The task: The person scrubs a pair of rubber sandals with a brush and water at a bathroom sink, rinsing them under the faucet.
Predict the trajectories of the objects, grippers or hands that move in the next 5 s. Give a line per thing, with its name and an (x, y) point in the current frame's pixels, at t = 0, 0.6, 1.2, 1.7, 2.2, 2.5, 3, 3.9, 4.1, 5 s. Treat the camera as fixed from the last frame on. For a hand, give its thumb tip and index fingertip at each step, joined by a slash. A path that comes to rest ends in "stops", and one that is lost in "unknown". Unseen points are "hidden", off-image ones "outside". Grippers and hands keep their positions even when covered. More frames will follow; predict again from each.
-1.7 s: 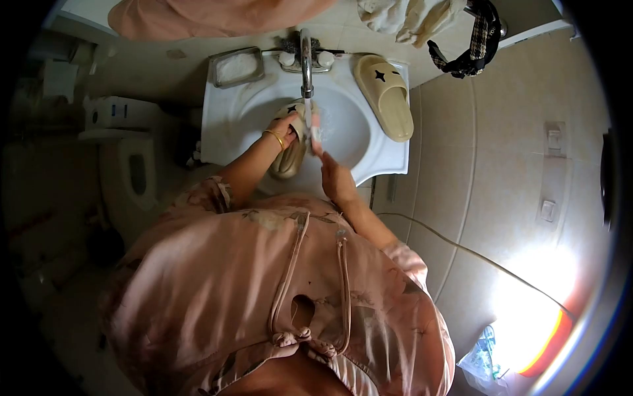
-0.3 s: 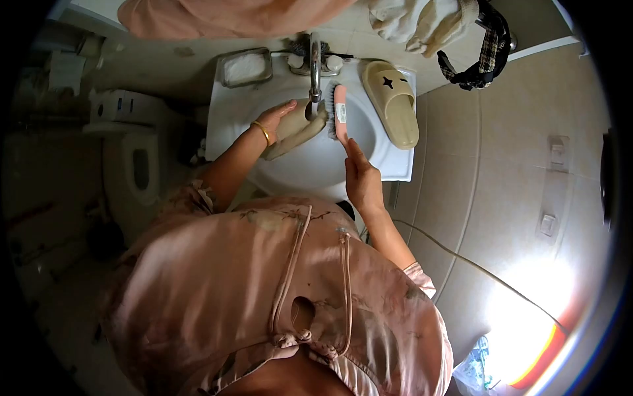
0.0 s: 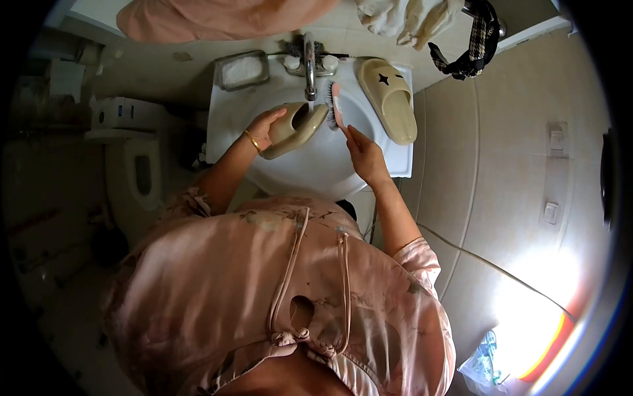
beige rubber sandal: (295, 129) (295, 125) (302, 122) (300, 121) (303, 120) (295, 126) (305, 125) (315, 116) (314, 112) (307, 119)
pink scrub brush: (337, 112) (313, 124) (322, 136) (339, 154) (345, 150) (321, 156) (316, 164) (331, 140) (334, 124) (331, 157)
left hand: (284, 110)/(296, 110) (271, 102)/(294, 102) (275, 104)/(296, 106) (307, 130)/(317, 137) (302, 133)/(314, 129) (269, 123)/(293, 122) (286, 117)/(306, 119) (301, 99)/(320, 103) (303, 94)/(322, 96) (292, 98)/(309, 104)
right hand: (352, 143)/(353, 128) (321, 150)/(326, 134) (329, 163)/(331, 149) (346, 180)/(345, 162) (353, 182)/(352, 170) (342, 193)/(341, 173) (344, 208)/(338, 184) (347, 180)/(344, 156) (345, 170)/(346, 145) (349, 188)/(349, 171)

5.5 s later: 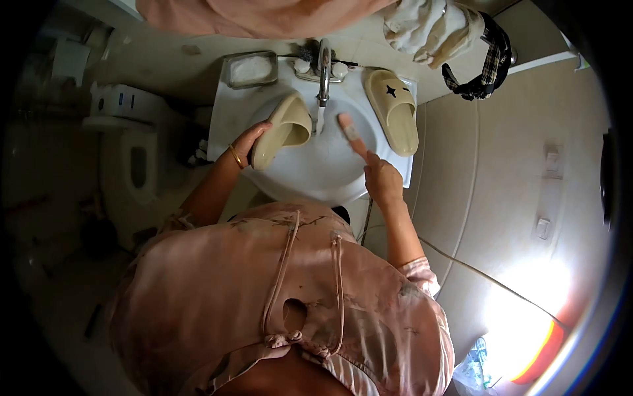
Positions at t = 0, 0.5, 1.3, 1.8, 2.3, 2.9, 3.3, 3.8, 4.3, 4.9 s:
beige rubber sandal: (282, 130) (265, 132) (264, 141) (284, 136) (310, 136) (306, 116) (309, 126) (303, 124) (285, 123) (299, 141)
beige rubber sandal: (394, 111) (394, 111) (394, 111) (394, 111) (394, 111) (394, 111) (394, 110) (359, 128) (329, 117) (343, 93)
pink scrub brush: (353, 137) (328, 132) (376, 64) (369, 66) (375, 75) stops
left hand: (267, 123)/(278, 127) (249, 125)/(263, 131) (251, 134)/(265, 140) (266, 127)/(287, 135) (291, 135)/(308, 135) (309, 139)/(278, 101) (304, 146)/(277, 108) (301, 145)/(268, 113) (289, 146)/(257, 113) (271, 131)/(254, 107)
right hand: (367, 168)/(370, 157) (347, 153)/(346, 144) (399, 88)/(394, 72) (388, 69)/(389, 60) (331, 125)/(342, 106) (320, 126)/(323, 96) (383, 101)/(392, 109) (354, 123)/(355, 133) (306, 120)/(315, 112) (322, 124)/(321, 111)

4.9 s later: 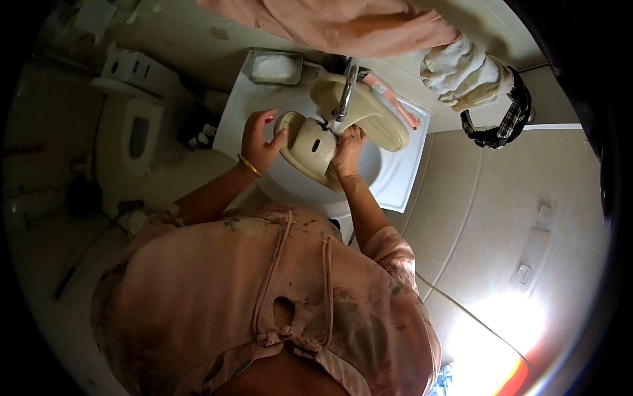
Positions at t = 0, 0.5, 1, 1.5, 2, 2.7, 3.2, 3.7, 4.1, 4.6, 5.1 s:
beige rubber sandal: (311, 149) (329, 177) (284, 156) (302, 129) (291, 122) (263, 164) (204, 200) (194, 223) (200, 222) (213, 214) (214, 220)
beige rubber sandal: (361, 111) (370, 125) (295, 110) (346, 157) (345, 146) (240, 124) (164, 171) (160, 200) (165, 198) (172, 186) (171, 196)
left hand: (286, 134)/(275, 108) (326, 133)/(335, 131) (290, 126)/(285, 134) (324, 170)/(334, 156) (318, 165)/(325, 152) (233, 152)/(237, 149) (164, 209)/(170, 208) (163, 235)/(167, 232) (166, 233)/(169, 225) (177, 230)/(173, 225) (177, 235)/(183, 232)
right hand: (336, 137)/(337, 124) (347, 157)/(343, 141) (338, 148)/(351, 135) (382, 154)/(368, 154) (379, 151)/(373, 152) (350, 91)/(361, 87) (327, 141)/(322, 132) (326, 136)/(321, 133) (326, 136)/(326, 132) (356, 91)/(362, 87) (330, 138)/(329, 134)

